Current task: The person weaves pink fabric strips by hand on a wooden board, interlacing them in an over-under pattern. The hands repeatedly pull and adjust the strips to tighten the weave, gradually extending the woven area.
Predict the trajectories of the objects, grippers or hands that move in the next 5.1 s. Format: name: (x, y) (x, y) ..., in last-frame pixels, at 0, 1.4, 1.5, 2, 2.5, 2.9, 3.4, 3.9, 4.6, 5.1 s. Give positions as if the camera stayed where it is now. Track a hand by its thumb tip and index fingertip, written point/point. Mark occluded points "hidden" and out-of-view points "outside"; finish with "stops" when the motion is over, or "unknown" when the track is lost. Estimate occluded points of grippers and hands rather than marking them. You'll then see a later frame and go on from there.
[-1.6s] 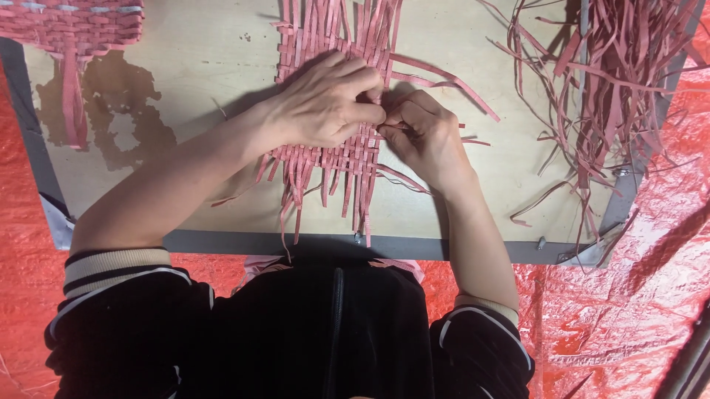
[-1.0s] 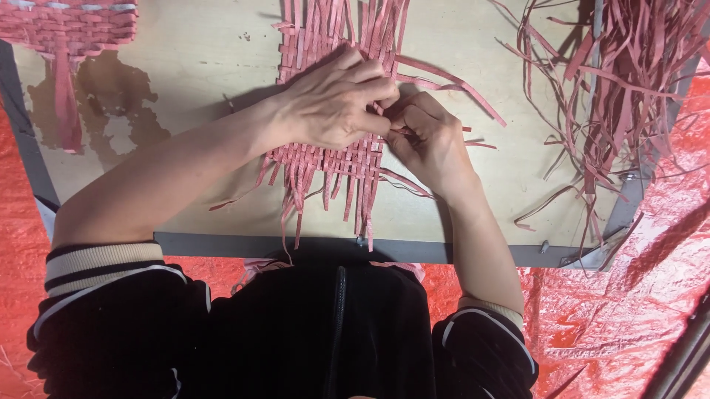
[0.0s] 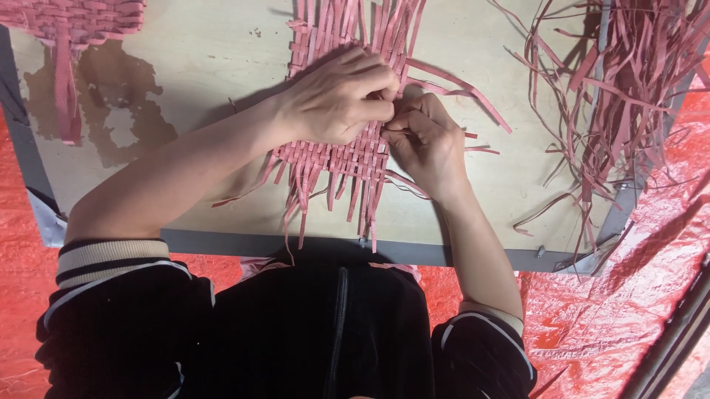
pink weaving strip: (399, 131) (394, 128) (394, 128) (391, 127) (393, 128) (392, 128) (388, 128) stops
right hand: (383, 128)/(391, 130) (385, 126)/(382, 130) (389, 130)/(384, 128) (383, 131)/(376, 130) (387, 132)/(382, 130) (387, 132)/(380, 131) (372, 126)/(374, 132) (377, 128)/(377, 136) stops

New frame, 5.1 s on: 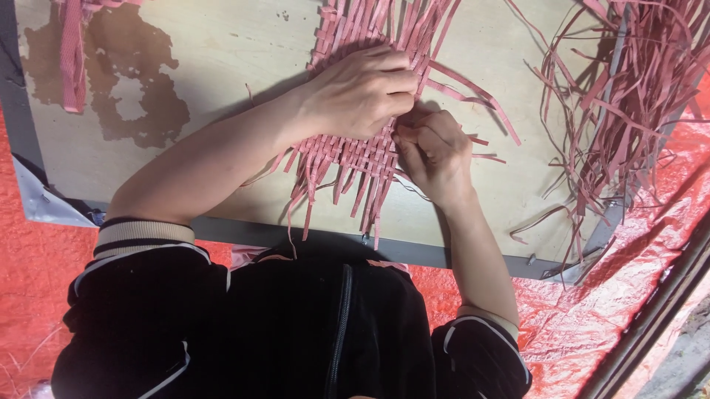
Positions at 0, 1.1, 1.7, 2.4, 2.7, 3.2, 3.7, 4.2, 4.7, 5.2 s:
pink weaving strip: (408, 131) (408, 131) (416, 124) (419, 133) (422, 139) (420, 134) (424, 126) (429, 129) (426, 132) (422, 131)
left hand: (395, 95)/(391, 106) (375, 112)/(385, 117) (376, 119)/(386, 122) (383, 111)/(396, 130) (381, 110)/(403, 132) (389, 102)/(398, 115) (367, 105)/(392, 115) (378, 101)/(403, 118) (367, 128)/(388, 116) (372, 120)/(384, 116)
right hand: (402, 132)/(401, 133) (401, 131)/(415, 139) (408, 132)/(408, 140) (404, 129)/(418, 140) (413, 143)/(412, 142) (409, 132)/(415, 140) (414, 124)/(421, 128) (413, 120)/(428, 133) (412, 129)/(421, 140) (410, 127)/(420, 140)

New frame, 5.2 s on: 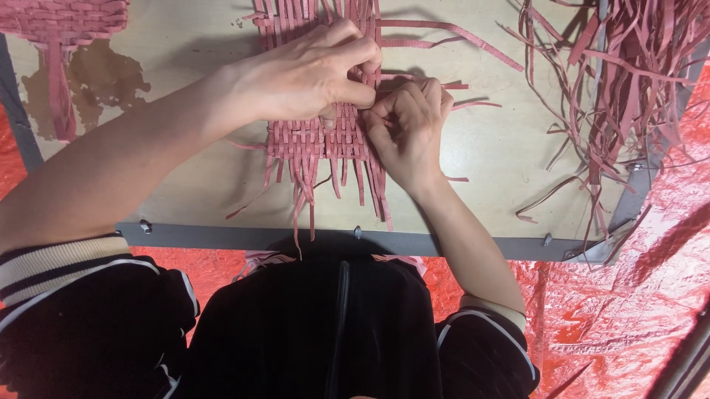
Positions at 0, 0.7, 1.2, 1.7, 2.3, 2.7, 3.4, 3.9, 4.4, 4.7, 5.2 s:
pink weaving strip: (384, 113) (381, 104) (387, 102) (391, 103) (386, 96) (384, 95) (380, 88) (374, 93) (376, 95) (379, 96) (373, 103)
left hand: (338, 110)/(346, 104) (329, 106)/(353, 98) (324, 118)/(363, 96) (330, 102)/(362, 99) (323, 96)/(358, 97) (327, 77)/(369, 101) (327, 81)/(354, 97) (318, 121)/(338, 98) (314, 118)/(346, 99) (321, 103)/(362, 101) (314, 90)/(336, 101)
right hand: (372, 110)/(383, 123) (364, 98)/(379, 106) (373, 101)/(384, 104) (378, 108)/(385, 109) (376, 105)/(372, 106) (377, 102)/(367, 98) (379, 98)/(375, 95) (374, 100)/(369, 103) (372, 102)/(368, 104) (363, 100)/(370, 105) (373, 105)/(354, 107)

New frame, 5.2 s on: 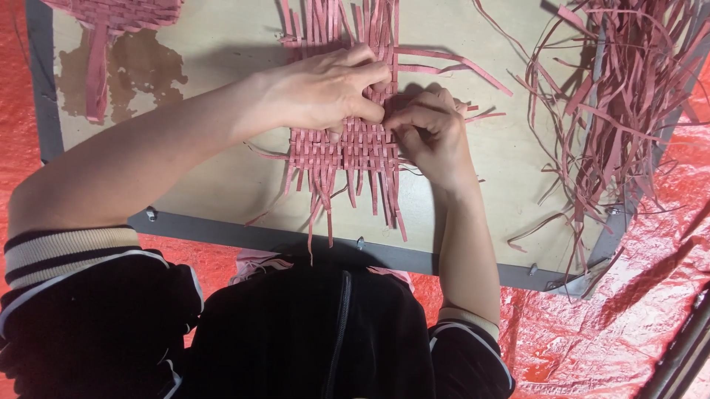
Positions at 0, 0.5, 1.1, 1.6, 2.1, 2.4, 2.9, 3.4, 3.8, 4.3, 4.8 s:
pink weaving strip: (399, 124) (398, 123) (404, 122) (397, 117) (400, 116) (401, 120) (400, 119) (397, 114) (396, 113) (389, 112) (389, 114)
left hand: (343, 106)/(362, 119) (343, 120)/(374, 122) (341, 121)/(358, 119) (340, 122)/(363, 120) (328, 138)/(358, 120) (329, 139)/(365, 119) (336, 124)/(378, 117) (333, 132)/(365, 120) (332, 130)/(362, 115) (330, 130)/(363, 110) (331, 123)/(353, 110)
right hand: (398, 126)/(383, 125) (400, 133)/(368, 111) (399, 121)/(399, 123) (396, 121)/(393, 122) (398, 118)/(397, 123) (394, 120)/(395, 120) (390, 119)/(388, 122) (405, 117)/(395, 123) (392, 115)/(389, 118) (394, 113)/(385, 114) (389, 118)/(383, 121)

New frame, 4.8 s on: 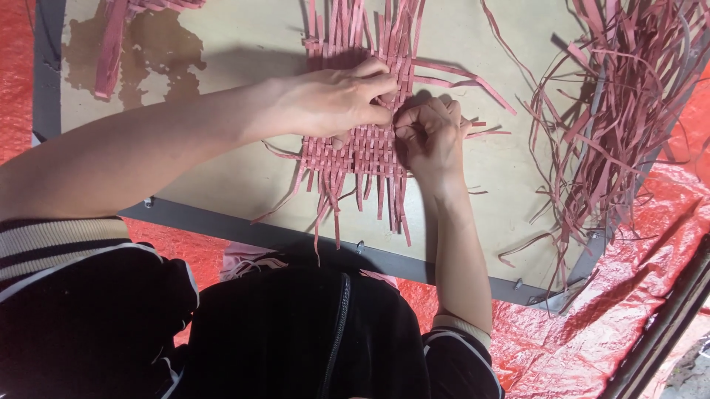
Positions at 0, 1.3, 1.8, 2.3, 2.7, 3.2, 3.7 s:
pink woven mat: (357, 100) (353, 103) (353, 104) (356, 108) (348, 122) (345, 118) (345, 115)
pink weaving strip: (406, 125) (403, 128) (399, 126) (389, 146) (387, 150) stops
left hand: (347, 128)/(370, 118) (375, 147)/(383, 117) (374, 159)/(385, 106) (337, 142)/(376, 130) (377, 167)/(378, 127) (372, 165)/(374, 126) (373, 164)/(372, 132)
right hand: (405, 130)/(400, 132) (406, 129)/(405, 132) (397, 126)/(399, 134) (389, 147)/(386, 144) (394, 150)/(387, 145) (387, 152)/(385, 148) (386, 148)/(380, 141)

